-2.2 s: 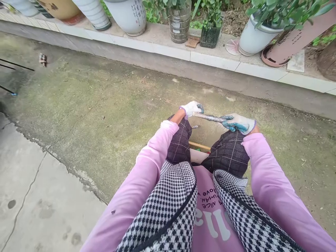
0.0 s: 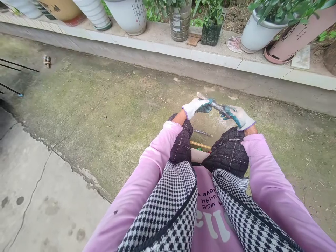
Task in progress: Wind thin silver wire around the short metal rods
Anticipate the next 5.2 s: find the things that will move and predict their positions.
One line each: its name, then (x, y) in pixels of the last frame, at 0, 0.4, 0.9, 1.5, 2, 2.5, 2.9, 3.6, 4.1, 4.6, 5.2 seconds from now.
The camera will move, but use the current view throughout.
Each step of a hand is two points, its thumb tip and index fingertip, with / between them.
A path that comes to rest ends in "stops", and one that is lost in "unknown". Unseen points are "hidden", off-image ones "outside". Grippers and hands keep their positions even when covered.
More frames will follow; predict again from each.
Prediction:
thick wire-wound metal rod: (213, 104) (220, 118) (212, 106) (214, 102) (220, 101) (219, 103) (211, 123) (211, 117) (209, 120) (214, 111) (215, 102)
thin wire-wound metal rod: (203, 133) (202, 127) (203, 123) (207, 128) (203, 127) (202, 134) (199, 131) (194, 125) stops
left hand: (215, 101)/(214, 103) (214, 112)/(218, 111) (216, 105)/(215, 105) (219, 105)/(216, 105) (217, 116)/(219, 115) (206, 119)/(208, 122) (203, 113)/(203, 115) (204, 114)/(200, 111) (202, 111)/(201, 112) (204, 115)/(208, 114) (205, 114)/(211, 112)
right hand: (218, 108)/(220, 111) (225, 103)/(222, 112) (213, 116)/(217, 115) (215, 117)/(216, 114) (218, 113)/(220, 111) (221, 120)/(220, 117) (218, 130)/(218, 128) (218, 129)/(216, 125) (218, 130)/(216, 127) (214, 121)/(218, 118) (213, 112)/(217, 109)

